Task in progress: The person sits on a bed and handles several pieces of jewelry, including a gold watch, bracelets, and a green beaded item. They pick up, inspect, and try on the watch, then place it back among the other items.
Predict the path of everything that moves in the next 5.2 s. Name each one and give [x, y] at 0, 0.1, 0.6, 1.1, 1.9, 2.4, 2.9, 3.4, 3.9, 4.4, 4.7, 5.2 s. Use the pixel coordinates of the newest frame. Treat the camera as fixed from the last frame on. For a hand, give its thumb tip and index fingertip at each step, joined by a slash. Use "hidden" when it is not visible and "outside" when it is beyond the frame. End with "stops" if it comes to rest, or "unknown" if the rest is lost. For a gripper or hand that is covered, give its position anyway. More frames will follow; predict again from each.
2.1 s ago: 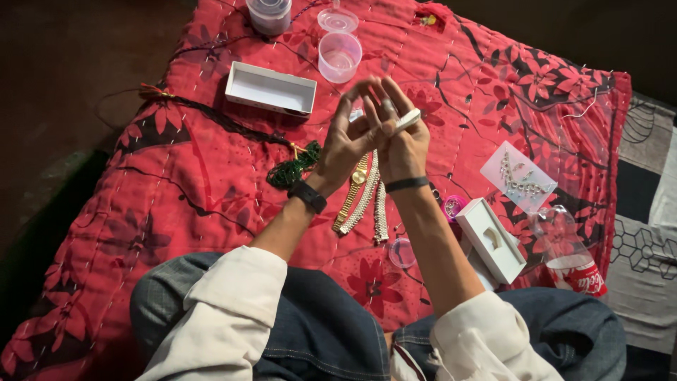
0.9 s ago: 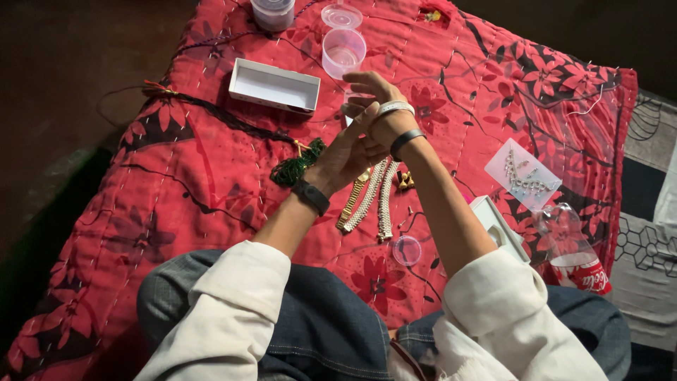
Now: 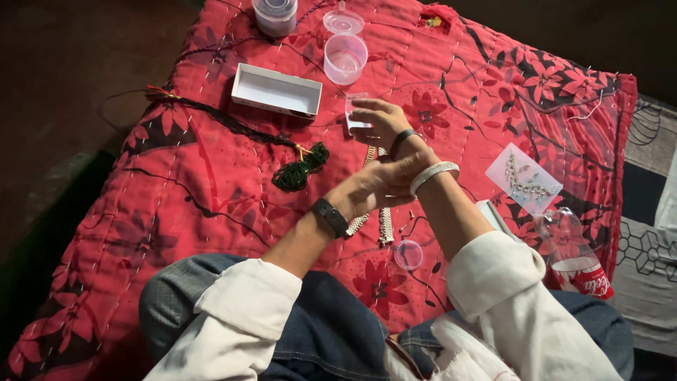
white studded bangle: [434, 175] [438, 176] [422, 144] [417, 158] [416, 186] [455, 181] [400, 205] [444, 205] [459, 219] [446, 264] [435, 242] [408, 195]
black wristband: [403, 140] [402, 142] [410, 140] [418, 138] [419, 159] [423, 139] [379, 162] [409, 133] [392, 137] [352, 159] [362, 182] [358, 177]
black smartwatch: [330, 217] [332, 216] [326, 213] [324, 218] [311, 207] [315, 220] [304, 196] [312, 203] [306, 193] [299, 182] [296, 190] [296, 191]
left hand: [414, 156]/[420, 171] [421, 171]/[423, 176] [402, 144]/[407, 170] [413, 150]/[399, 132] [397, 131]/[391, 119] [426, 151]/[397, 135] [358, 115]/[357, 130] [381, 106]/[384, 130] [382, 124]/[365, 115] [353, 137]/[349, 131] [349, 150]/[346, 135] [349, 149]/[349, 133]
right hand: [357, 110]/[354, 101] [354, 112]/[352, 103] [355, 121]/[354, 103] [382, 99]/[384, 81] [384, 124]/[379, 110] [417, 119]/[418, 95] [363, 163]/[349, 143] [402, 159]/[383, 119] [422, 143]/[386, 136] [386, 202]/[369, 181] [382, 185]/[375, 168] [360, 201]/[356, 163]

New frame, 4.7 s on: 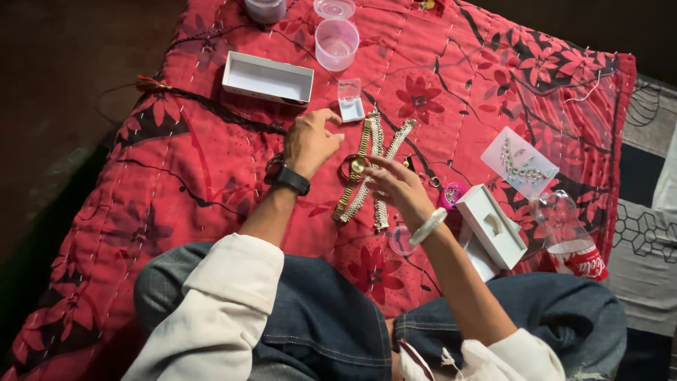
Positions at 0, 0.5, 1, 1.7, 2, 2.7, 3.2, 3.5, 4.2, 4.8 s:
white studded bangle: [427, 226] [400, 181] [385, 175] [388, 160] [418, 189] [436, 161] [420, 154] [433, 156] [493, 148] [434, 158]
black wristband: [354, 168] [349, 164] [338, 160] [328, 148] [333, 152] stops
left hand: [340, 137]/[338, 122] [340, 135]/[340, 119] [335, 124]/[331, 111] [330, 118]/[327, 106] [349, 119]/[348, 108] [341, 118]/[341, 112] stops
right hand: [374, 171]/[367, 155] [353, 188]/[348, 150] [342, 173]/[336, 149] [348, 151]/[341, 122] [371, 152]/[367, 142] [388, 188]/[419, 129] [386, 187]/[410, 135] [384, 188]/[416, 131] [436, 151]/[418, 136] [400, 190]/[423, 160]

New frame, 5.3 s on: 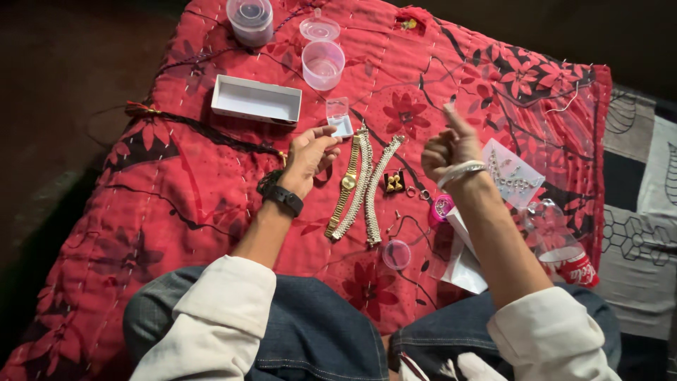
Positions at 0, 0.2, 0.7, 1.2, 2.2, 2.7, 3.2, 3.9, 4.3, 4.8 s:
white studded bangle: [461, 171] [439, 187] [441, 195] [407, 209] [400, 207] [406, 212] [416, 184] [425, 154] [425, 160] [425, 160]
black smartwatch: [282, 199] [282, 199] [285, 200] [317, 223] [316, 217] [320, 222] [309, 210] [296, 205] [312, 211] [326, 231]
left hand: [334, 138]/[333, 130] [332, 138]/[332, 131] [353, 135]/[346, 119] [401, 240]/[431, 197] [388, 225]/[428, 200] [400, 232]/[436, 202] [385, 223]/[401, 193] [384, 200]/[379, 133] [385, 169]/[375, 144] [384, 169]/[387, 177]
right hand: [436, 109]/[447, 134] [388, 158]/[409, 161] [384, 176]/[411, 176] [388, 211]/[387, 198] [387, 214]/[380, 190] [392, 221]/[388, 198] [393, 238]/[377, 219] [422, 170]/[420, 161] [381, 200]/[387, 187] [306, 218]/[322, 210]

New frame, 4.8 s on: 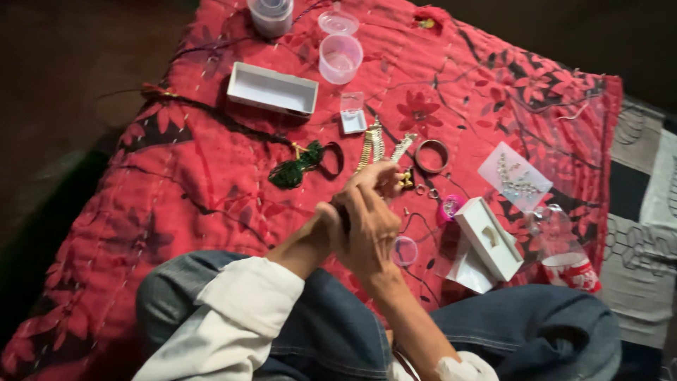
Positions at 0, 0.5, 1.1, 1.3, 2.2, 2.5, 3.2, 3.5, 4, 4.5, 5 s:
gold wristwatch: [365, 153] [365, 153] [365, 153] [365, 153] [365, 153] [365, 153] [365, 153] [367, 174] [369, 178] [369, 173] [367, 161]
black smartwatch: [341, 216] [307, 202] [339, 203] [352, 207] [436, 181] [495, 180] [355, 175] [344, 184] [343, 201] [330, 213] [330, 213]
left hand: [394, 162]/[397, 171] [386, 148]/[389, 155] [378, 147]/[378, 146] [381, 150]/[377, 146] [430, 186]/[448, 174] [406, 182]/[434, 163] [326, 154]/[342, 149] [336, 173]/[345, 168] [330, 166]/[337, 172] [370, 175]/[356, 168] [364, 148]/[361, 143]
right hand: [321, 202]/[337, 195] [367, 182]/[369, 198] [349, 231]/[362, 221] [352, 233]/[361, 222] [426, 208]/[431, 207] [432, 208]/[438, 206] [367, 228]/[373, 208] [358, 187]/[371, 170] [357, 189]/[374, 177] [365, 187]/[374, 177] [361, 189]/[361, 179]

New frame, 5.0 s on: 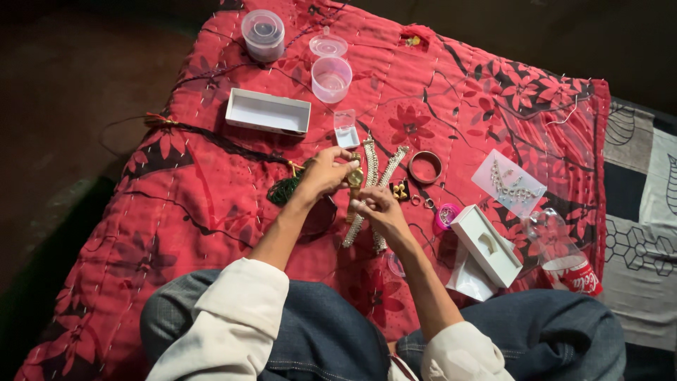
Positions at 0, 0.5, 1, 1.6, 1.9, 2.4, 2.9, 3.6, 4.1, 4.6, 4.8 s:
gold wristwatch: [354, 178] [391, 175] [395, 177] [398, 184] [401, 189] [400, 197] [406, 192] [417, 177] [407, 167] [408, 167] [403, 175]
left hand: [357, 165]/[353, 161] [389, 157]/[396, 154] [395, 156]/[404, 150] [399, 165]/[406, 158] [403, 169]/[409, 161] [407, 176]/[414, 172] [403, 168]/[411, 165] [400, 158]/[415, 154] [399, 158]/[407, 150] [402, 165]/[408, 138] [407, 162]/[404, 139]
right hand: [355, 205]/[355, 196] [410, 185]/[408, 176] [423, 178]/[416, 176] [423, 188]/[418, 185] [424, 193]/[422, 190] [424, 203]/[427, 200] [433, 201]/[439, 184] [434, 200]/[432, 175] [435, 213]/[440, 169] [429, 211]/[435, 175] [413, 217]/[425, 180]

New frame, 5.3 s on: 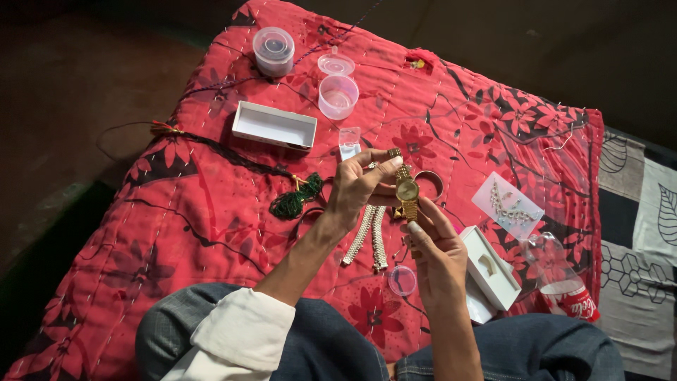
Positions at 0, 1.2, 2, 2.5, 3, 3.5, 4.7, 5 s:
gold wristwatch: [406, 190] [406, 189] [403, 188] [395, 185] [400, 189] [411, 199] [371, 224] [383, 215]
left hand: [395, 162]/[397, 158] [392, 160]/[393, 159] [390, 160]/[393, 158] [375, 152]/[378, 140] [375, 162]/[374, 152] [388, 183]/[379, 161] [397, 235]/[405, 235] [400, 242]/[411, 236]
right hand: [414, 228]/[422, 199] [416, 227]/[424, 201] [414, 228]/[423, 203] [417, 233]/[430, 203] [449, 227]/[456, 202] [472, 223]/[488, 201] [373, 177]/[370, 156] [406, 172]/[411, 143]

